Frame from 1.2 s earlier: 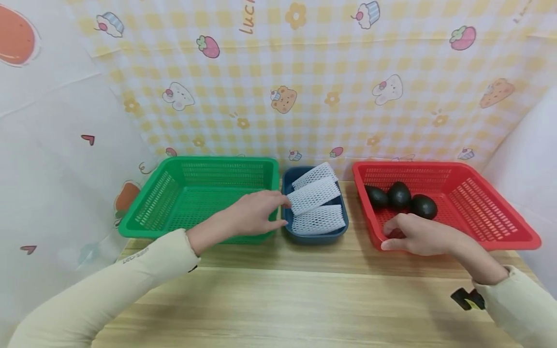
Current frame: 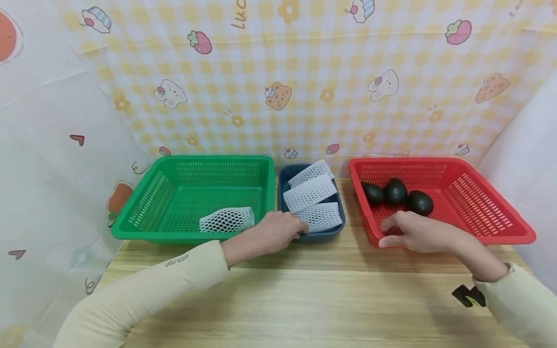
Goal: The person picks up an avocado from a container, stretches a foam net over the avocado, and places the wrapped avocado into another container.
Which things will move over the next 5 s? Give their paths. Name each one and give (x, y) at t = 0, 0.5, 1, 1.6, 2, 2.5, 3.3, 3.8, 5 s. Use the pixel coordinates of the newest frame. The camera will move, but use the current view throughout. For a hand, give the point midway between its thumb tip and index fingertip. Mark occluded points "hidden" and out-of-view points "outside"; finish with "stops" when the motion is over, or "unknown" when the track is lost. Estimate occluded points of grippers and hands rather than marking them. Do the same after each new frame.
dark avocado: (419, 202) (419, 202) (419, 202) (419, 202) (419, 202) (420, 204) (426, 193) hidden (356, 195)
right hand: (381, 248) (399, 223) (428, 188) (425, 191) (421, 196) (418, 200) (425, 191) unknown

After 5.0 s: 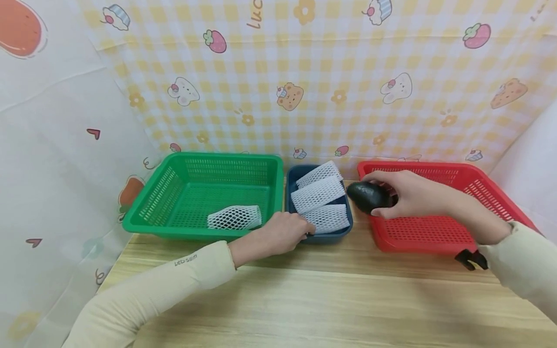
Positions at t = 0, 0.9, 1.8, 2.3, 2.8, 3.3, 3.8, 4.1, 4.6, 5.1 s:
dark avocado: (370, 197) (333, 256) (334, 265) (334, 265) (334, 265) (334, 266) (335, 265) stops
white foam net sleeve: (324, 219) (324, 219) (324, 219) (327, 219) (329, 218) (330, 214) (324, 196) (319, 194) (314, 198) (317, 199)
left hand: (306, 237) (306, 237) (312, 228) (318, 223) (320, 219) (319, 212) (310, 198) (301, 196) (296, 200) (304, 206)
right hand: (365, 203) (331, 260) (332, 269) (332, 269) (332, 269) (331, 268) (331, 268) (332, 262) (345, 206) (324, 202)

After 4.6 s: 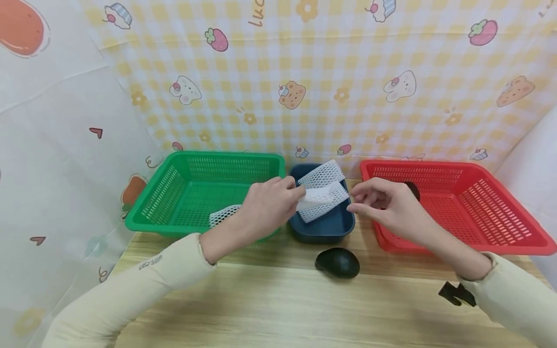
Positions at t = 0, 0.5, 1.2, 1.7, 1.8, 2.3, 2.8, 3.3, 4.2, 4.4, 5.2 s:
white foam net sleeve: (316, 197) (319, 198) (321, 178) (307, 191) (307, 192) (306, 212) (311, 209) (306, 211) stops
left hand: (298, 199) (306, 205) (280, 176) (275, 177) (275, 175) (277, 177) (278, 190) (278, 193) (281, 201) stops
right hand: (347, 206) (326, 201) (347, 187) (335, 206) (335, 211) (334, 249) (342, 229) (337, 245) (331, 268) (331, 266) (338, 262)

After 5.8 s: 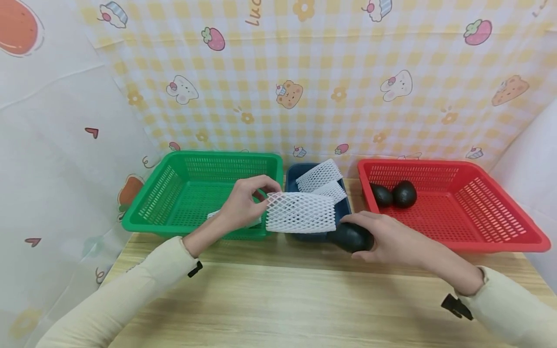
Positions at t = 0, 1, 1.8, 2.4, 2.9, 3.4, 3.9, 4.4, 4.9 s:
dark avocado: (351, 237) (361, 215) (349, 211) (341, 210) (338, 212) (339, 209) (338, 208) (334, 208) (332, 207)
white foam net sleeve: (300, 213) (300, 210) (303, 211) (305, 210) (304, 212) (306, 209) (310, 207) stops
left hand: (276, 197) (275, 196) (278, 196) (284, 196) (284, 199) (273, 182) (307, 206) stops
right hand: (345, 242) (358, 221) (345, 214) (334, 213) (331, 217) (333, 214) (331, 211) (330, 210) (337, 211)

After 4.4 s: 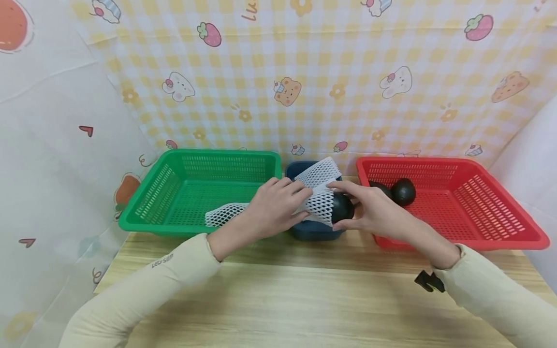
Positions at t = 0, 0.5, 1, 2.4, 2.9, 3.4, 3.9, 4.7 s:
dark avocado: (332, 207) (331, 206) (323, 206) (314, 209) (309, 206) (312, 210) (312, 208) (314, 202)
left hand: (308, 205) (307, 205) (309, 206) (315, 211) (309, 208) (312, 211) (314, 209) (266, 207)
right hand: (329, 209) (336, 210) (335, 209) (326, 209) (335, 199) (310, 207) (309, 206) (325, 203)

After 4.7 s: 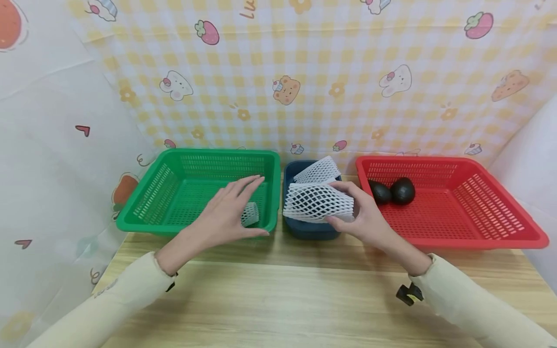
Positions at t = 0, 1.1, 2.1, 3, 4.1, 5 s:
dark avocado: (313, 202) (268, 184) (221, 176) (206, 184) (211, 197) (208, 199)
white foam net sleeve: (318, 202) (276, 184) (228, 176) (213, 184) (216, 196) (215, 199)
left hand: (264, 206) (264, 182) (217, 176) (200, 182) (203, 195) (205, 196)
right hand: (325, 203) (325, 197) (369, 209) (378, 224) (381, 243) (380, 241)

